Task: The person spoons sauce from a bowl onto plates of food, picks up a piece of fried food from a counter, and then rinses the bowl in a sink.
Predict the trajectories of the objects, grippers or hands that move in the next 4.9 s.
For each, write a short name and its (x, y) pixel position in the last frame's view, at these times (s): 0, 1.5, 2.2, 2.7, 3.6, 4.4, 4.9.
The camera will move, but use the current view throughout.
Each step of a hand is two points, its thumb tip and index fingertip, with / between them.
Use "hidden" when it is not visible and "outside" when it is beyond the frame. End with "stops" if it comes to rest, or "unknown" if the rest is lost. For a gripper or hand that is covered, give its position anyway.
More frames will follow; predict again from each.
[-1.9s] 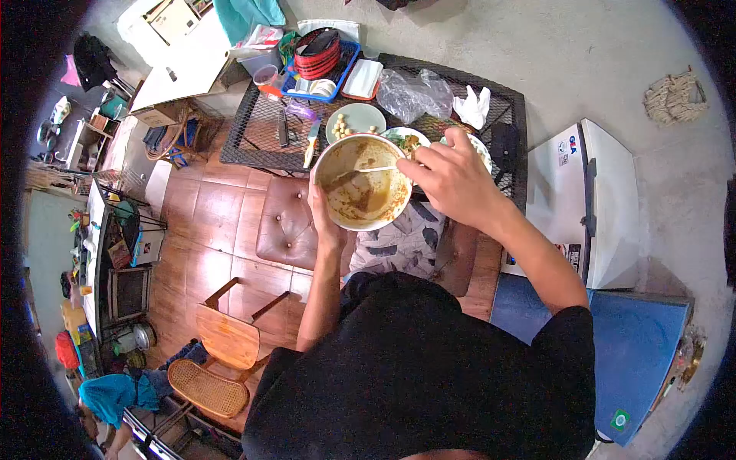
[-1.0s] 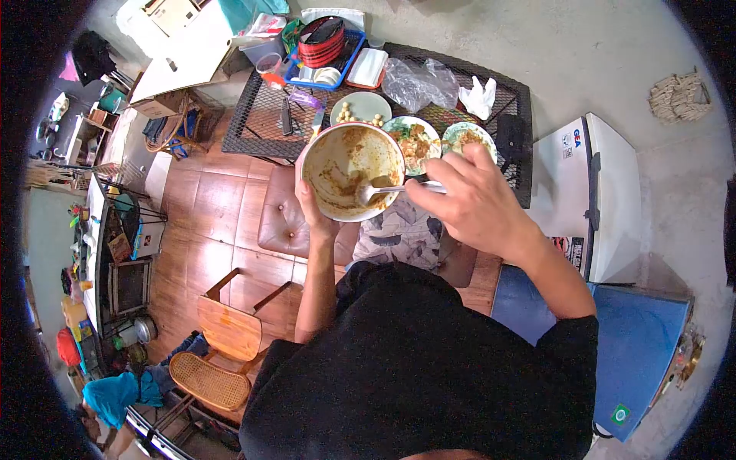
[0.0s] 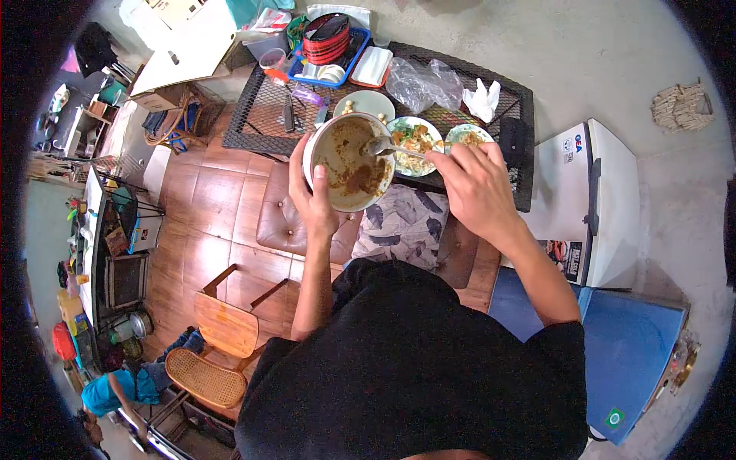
white sauce bowl: (350, 162) (367, 151) (367, 152) (370, 154) (388, 165) (404, 190) (385, 195)
metal spoon: (398, 148) (400, 137) (396, 154) (411, 146) (408, 194) (434, 187) (442, 155)
left hand: (320, 163)/(306, 136) (343, 143)/(333, 123) (345, 144)/(331, 120) (360, 145)/(339, 120) (369, 154)/(358, 139) (377, 182)/(386, 177) (359, 193)/(362, 186)
right hand: (446, 172)/(434, 157) (455, 156)/(441, 141) (446, 164)/(434, 152) (455, 156)/(437, 144) (432, 196)/(426, 194) (458, 200)/(453, 195) (457, 168)/(454, 162)

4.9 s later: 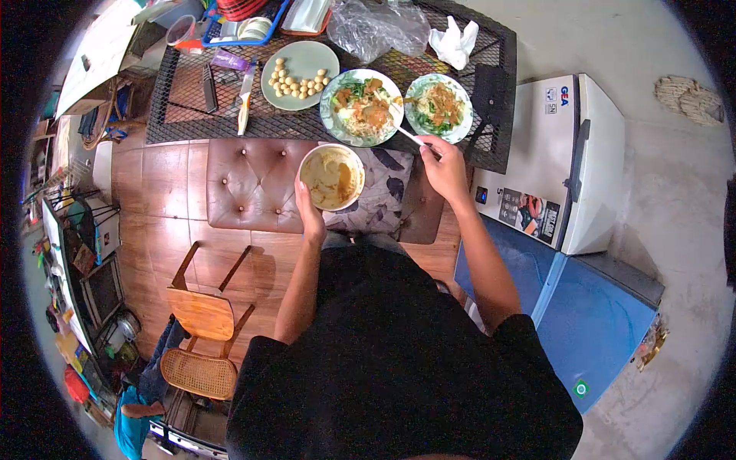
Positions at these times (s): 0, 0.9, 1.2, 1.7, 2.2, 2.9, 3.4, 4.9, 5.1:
white sauce bowl: (331, 177) (323, 183) (326, 179) (333, 171) (331, 159) (343, 114) (318, 121) (322, 150) (315, 154)
metal spoon: (400, 129) (392, 126) (399, 130) (371, 150) (366, 149) (367, 141) (392, 111) (348, 125) (345, 137)
left hand: (300, 183)/(304, 168) (294, 191)/(296, 174) (294, 186)/(296, 167) (312, 168)/(302, 146) (322, 147)/(307, 122) (332, 99)/(318, 90) (299, 111)/(288, 106) (291, 143)/(291, 128) (297, 144)/(285, 128)
right hand: (420, 146)/(417, 137) (408, 146)/(405, 136) (410, 148)/(409, 141) (410, 163)/(400, 154) (404, 158)/(389, 146) (387, 147)/(380, 144) (416, 129)/(411, 120) (383, 146)/(368, 127) (392, 160)/(375, 141)

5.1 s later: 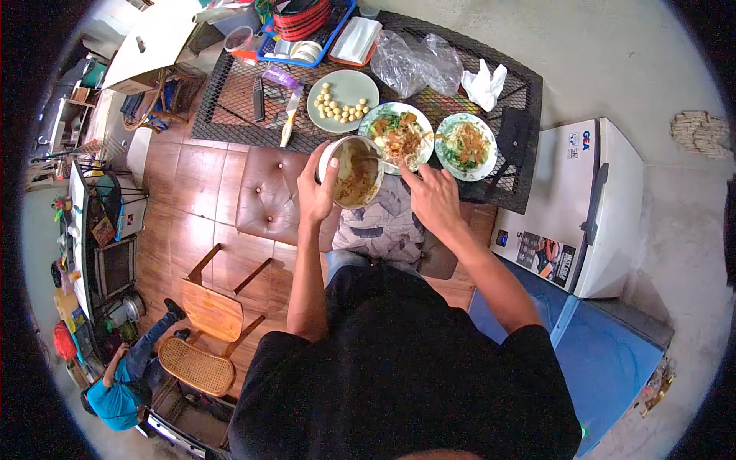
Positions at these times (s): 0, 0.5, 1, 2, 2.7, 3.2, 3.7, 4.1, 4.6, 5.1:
white sauce bowl: (351, 171) (348, 170) (349, 169) (428, 113) (429, 116) (416, 112) (414, 110) (414, 108) (413, 104) (389, 113)
metal spoon: (379, 160) (379, 176) (369, 196) (436, 128) (435, 125) (431, 127) (426, 119) (431, 127) (439, 135) (428, 149)
left hand: (336, 159)/(327, 144) (333, 163)/(320, 135) (330, 163)/(319, 133) (414, 120)/(431, 84) (413, 115)/(433, 85) (402, 108)/(413, 78) (401, 105)/(412, 71) (404, 106)/(411, 70) (403, 99)/(409, 62) (376, 104)/(369, 79)
right hand: (419, 186)/(405, 167) (416, 199)/(405, 179) (391, 207)/(385, 200) (455, 152)/(454, 138) (461, 147)/(454, 132) (456, 147)/(448, 135) (449, 134)/(443, 126) (451, 138)/(444, 134) (457, 139)/(449, 134) (449, 164)/(445, 156)

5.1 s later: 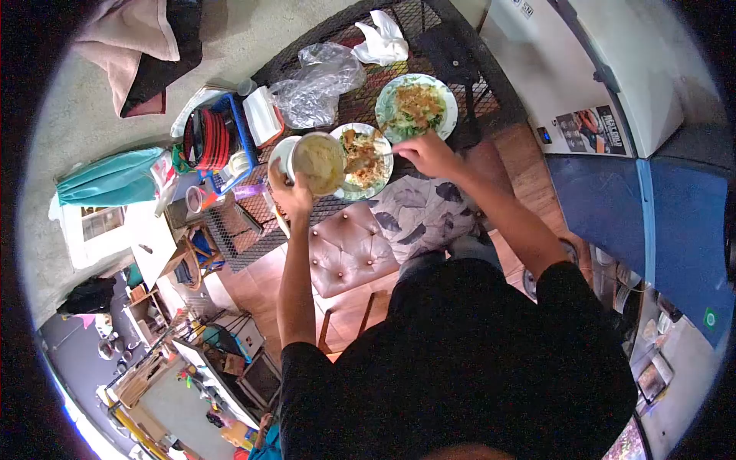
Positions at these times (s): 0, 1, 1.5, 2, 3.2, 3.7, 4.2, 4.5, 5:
white sauce bowl: (317, 163) (356, 264) (344, 273) (337, 276) (427, 285) (511, 311) (533, 377) (542, 404) (569, 414)
metal spoon: (377, 154) (371, 143) (375, 154) (375, 154) (521, 347) (511, 398) (512, 431) (518, 443) (533, 442)
green-rimmed plate of rice and vegetables: (358, 161) (358, 161) (358, 161) (356, 159) (513, 338) (517, 386) (519, 422) (525, 436) (539, 435)
left hand: (300, 171)/(278, 158) (342, 282)/(340, 270) (332, 290)/(330, 281) (325, 294)/(325, 283) (419, 289)/(422, 269) (515, 302)/(516, 294) (541, 373)/(542, 367) (551, 402)/(553, 394) (576, 410)/(578, 407)
right hand: (400, 154)/(392, 150) (393, 166)/(382, 150) (393, 166)/(398, 159) (390, 168)/(390, 160) (513, 357)/(519, 346) (491, 399)/(494, 396) (497, 428)/(497, 426) (504, 439)/(504, 437) (521, 440)/(521, 438)

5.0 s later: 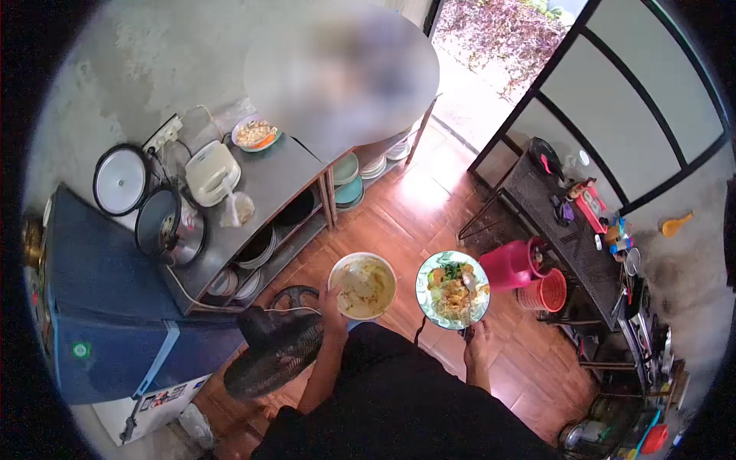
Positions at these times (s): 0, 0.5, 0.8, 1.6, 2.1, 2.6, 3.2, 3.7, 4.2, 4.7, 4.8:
white sauce bowl: (362, 286) (341, 186) (331, 168) (345, 123) (362, 125) (364, 129) (363, 125) (363, 126) (364, 130) (371, 137) (375, 136)
metal spoon: (469, 296) (435, 162) (391, 120) (359, 115) stops
green-rimmed plate of rice and vegetables: (452, 290) (420, 161) (379, 122) (347, 121) stops
flat golden fritter: hidden hidden hidden hidden (340, 28) (337, 31) (341, 31) (332, 42) stops
flat golden fritter: hidden hidden hidden hidden (334, 21) (334, 21) (334, 21) (333, 34) (333, 23) (339, 119) (335, 128)
left hand: (337, 289)/(339, 279) (322, 186)/(323, 184) (316, 169)/(312, 175) (342, 122)/(335, 130) (367, 121)/(356, 134) (369, 123)/(360, 141) (369, 118)/(358, 136) (370, 121)/(358, 138) (374, 130)/(365, 143) (384, 133)/(373, 151) (387, 132)/(374, 150)
right hand: (473, 320)/(473, 316) (447, 186)/(447, 185) (404, 135)/(400, 133) (369, 124)/(367, 125) (353, 35)/(350, 31) (344, 29)/(343, 29) (348, 22)/(346, 24) (336, 34)/(335, 33) (338, 24)/(336, 20) (349, 107)/(340, 106) (340, 113)/(332, 115)

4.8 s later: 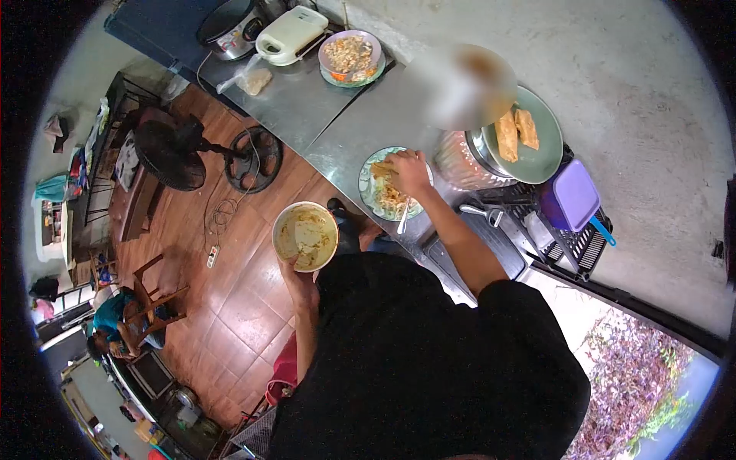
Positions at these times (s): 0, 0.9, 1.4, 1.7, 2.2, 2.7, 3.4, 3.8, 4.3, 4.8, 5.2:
white sauce bowl: (305, 237) (298, 234) (269, 240) (245, 251) (177, 265) (141, 252) (105, 232) (86, 227) (79, 236) (79, 247) (76, 258)
metal spoon: (405, 214) (405, 214) (409, 187) (378, 183) (207, 180) (129, 180) (103, 178) (93, 181) (84, 199) stops
green-rimmed plate of rice and vegetables: (394, 183) (398, 182) (397, 176) (368, 174) (211, 176) (133, 184) (105, 183) (94, 185) (83, 204) stops
flat golden fritter: (385, 170) (390, 160) (389, 154) (354, 152) (200, 161) (128, 179) (101, 181) (91, 184) (80, 206) (85, 204) (83, 196)
left hand: (295, 254)/(285, 236) (286, 255)/(284, 237) (261, 261)/(261, 248) (240, 272)/(235, 261) (173, 282)/(171, 276) (138, 265)/(140, 264) (104, 240)/(106, 240) (84, 235)/(86, 236) (75, 243)/(80, 241) (76, 253)/(81, 254) (74, 264)/(77, 263)
right hand: (393, 173)/(388, 161) (416, 218)/(420, 208) (418, 208)/(428, 193) (405, 212)/(405, 187) (235, 186)/(240, 168) (146, 179)/(147, 168) (110, 179)/(113, 169) (99, 182)/(101, 174) (88, 200)/(88, 195) (92, 204)/(93, 199) (90, 207)/(92, 204)

